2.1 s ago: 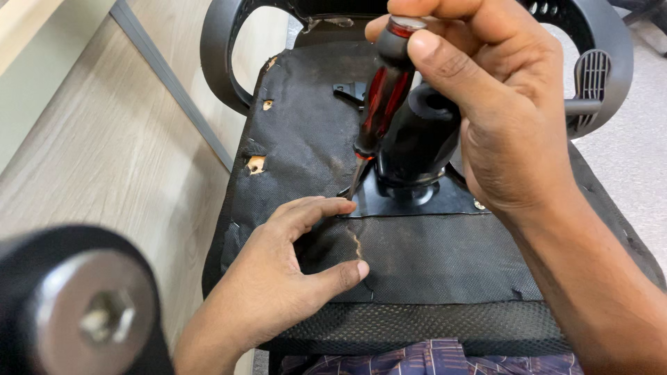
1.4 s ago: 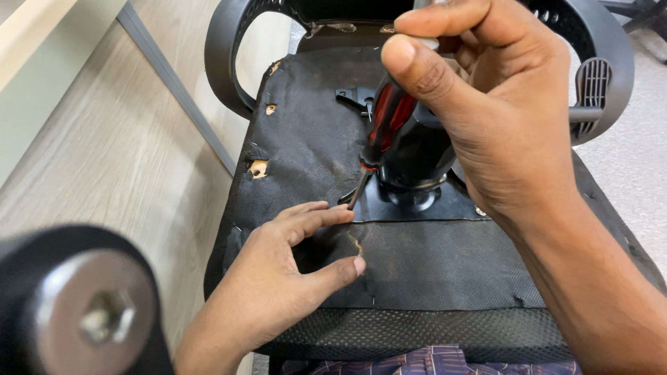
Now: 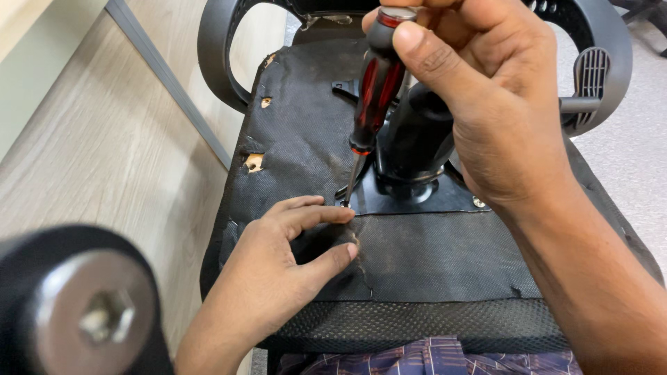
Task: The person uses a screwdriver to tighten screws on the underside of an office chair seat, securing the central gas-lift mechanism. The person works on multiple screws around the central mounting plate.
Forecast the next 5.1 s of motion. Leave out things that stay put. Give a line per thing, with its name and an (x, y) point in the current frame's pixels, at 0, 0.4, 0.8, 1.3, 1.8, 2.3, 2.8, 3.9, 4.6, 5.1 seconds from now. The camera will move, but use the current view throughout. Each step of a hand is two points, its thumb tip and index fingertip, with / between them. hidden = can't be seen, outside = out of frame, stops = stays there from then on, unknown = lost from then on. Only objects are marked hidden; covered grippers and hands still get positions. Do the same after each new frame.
left hand: (351, 253)/(343, 223) (353, 261)/(350, 228) (356, 252)/(345, 211) (352, 256)/(346, 218) (354, 249)/(343, 214) (357, 273)/(352, 217) (360, 274)/(353, 212) (354, 269)/(344, 215) (360, 267)/(349, 208) (361, 267)/(352, 209)
right hand: (403, 37)/(391, 13) (398, 46)/(402, 24) (399, 38)/(402, 21) (388, 37)/(396, 16) (384, 38)/(386, 9) (411, 46)/(398, 15) (411, 37)/(395, 13) (410, 39)/(404, 23) (395, 41)/(394, 25) (391, 38)/(402, 22)

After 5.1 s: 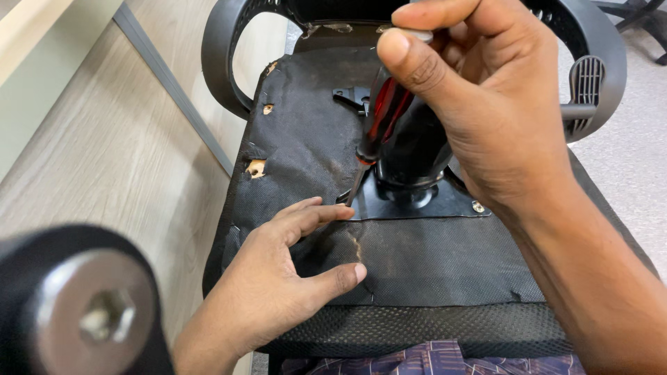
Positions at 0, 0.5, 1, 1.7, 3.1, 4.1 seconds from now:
left hand: (361, 275)/(351, 216) (356, 270)/(347, 215) (357, 267)/(346, 218) (357, 260)/(343, 210) (357, 268)/(348, 214) (358, 272)/(350, 218)
right hand: (391, 50)/(401, 35) (400, 53)/(397, 32) (403, 40)/(403, 42) (409, 42)/(411, 30) (383, 49)/(398, 26) (378, 54)/(390, 30)

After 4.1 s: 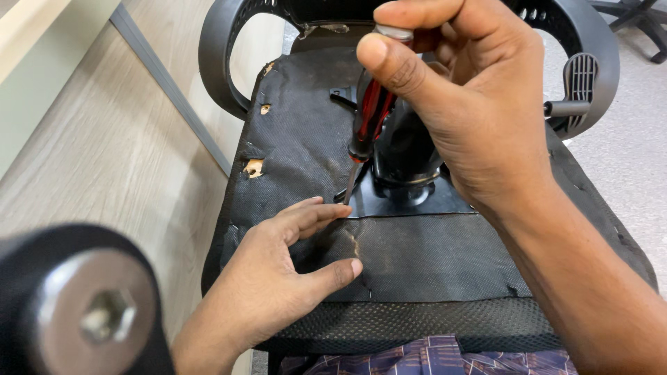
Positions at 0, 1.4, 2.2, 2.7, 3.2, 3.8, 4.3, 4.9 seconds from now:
red and black screwdriver: (372, 115) (378, 110) (381, 113) (383, 113) (377, 115) (382, 114) (377, 121) (384, 109)
left hand: (355, 270)/(347, 216) (356, 273)/(347, 212) (352, 260)/(337, 210) (351, 259)/(335, 209) (353, 261)/(340, 212) (355, 258)/(337, 209) (350, 229)/(335, 201) (343, 213)/(332, 203)
right hand: (373, 54)/(385, 30) (411, 48)/(401, 22) (392, 48)/(390, 41) (406, 40)/(398, 43) (401, 41)/(395, 33) (402, 43)/(405, 44) (388, 54)/(391, 37) (388, 37)/(387, 15)

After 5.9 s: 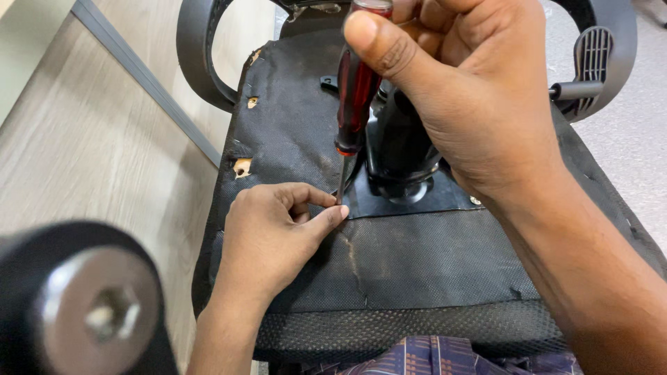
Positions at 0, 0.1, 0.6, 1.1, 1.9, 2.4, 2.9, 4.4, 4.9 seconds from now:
red and black screwdriver: (355, 99) (357, 96) (357, 89) (346, 86) (353, 93) (353, 91) (355, 92) (356, 101) (352, 92)
left hand: (339, 212)/(331, 201) (341, 209)/(330, 205) (336, 206)/(332, 194) (347, 201)/(326, 201) (343, 213)/(337, 194) (345, 207)/(336, 193) stops
right hand: (363, 35)/(376, 37) (376, 24)/(371, 20) (360, 2)/(360, 9) (353, 13)/outside (343, 14)/outside (358, 19)/outside outside (338, 36)/outside (371, 37)/outside

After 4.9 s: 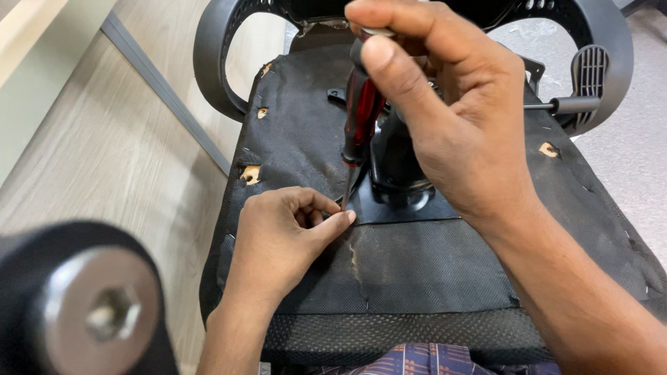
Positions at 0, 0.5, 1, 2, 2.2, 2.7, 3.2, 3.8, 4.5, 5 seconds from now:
red and black screwdriver: (361, 115) (359, 113) (364, 121) (352, 111) (359, 117) (357, 121) (357, 113) (366, 127) (365, 116) (366, 121)
left hand: (346, 218)/(336, 216) (348, 216)/(334, 216) (349, 224)/(342, 208) (347, 217)/(344, 205) (346, 222)/(336, 206) (347, 217)/(344, 206) stops
right hand: (379, 68)/(367, 29) (382, 57)/(379, 29) (355, 65)/(364, 19) (370, 64)/(375, 30) (358, 66)/(372, 17) (356, 70)/(366, 23) (376, 63)/(380, 32) (350, 84)/(368, 34) (384, 57)/(378, 22) (365, 72)/(370, 31)

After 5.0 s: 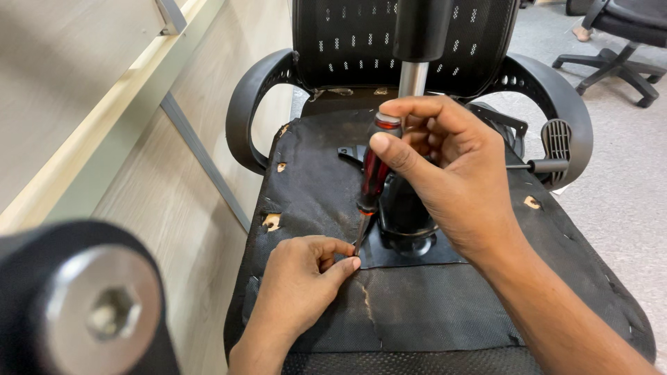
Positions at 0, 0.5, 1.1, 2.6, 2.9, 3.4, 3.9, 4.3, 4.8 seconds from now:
right hand: (374, 141)/(378, 111) (375, 137)/(382, 106) (393, 134)/(390, 114) (387, 141)/(379, 111) (368, 136)/(377, 107) (390, 134)/(384, 115) (389, 141)/(384, 113) (389, 140)/(382, 113) (367, 135)/(376, 110)

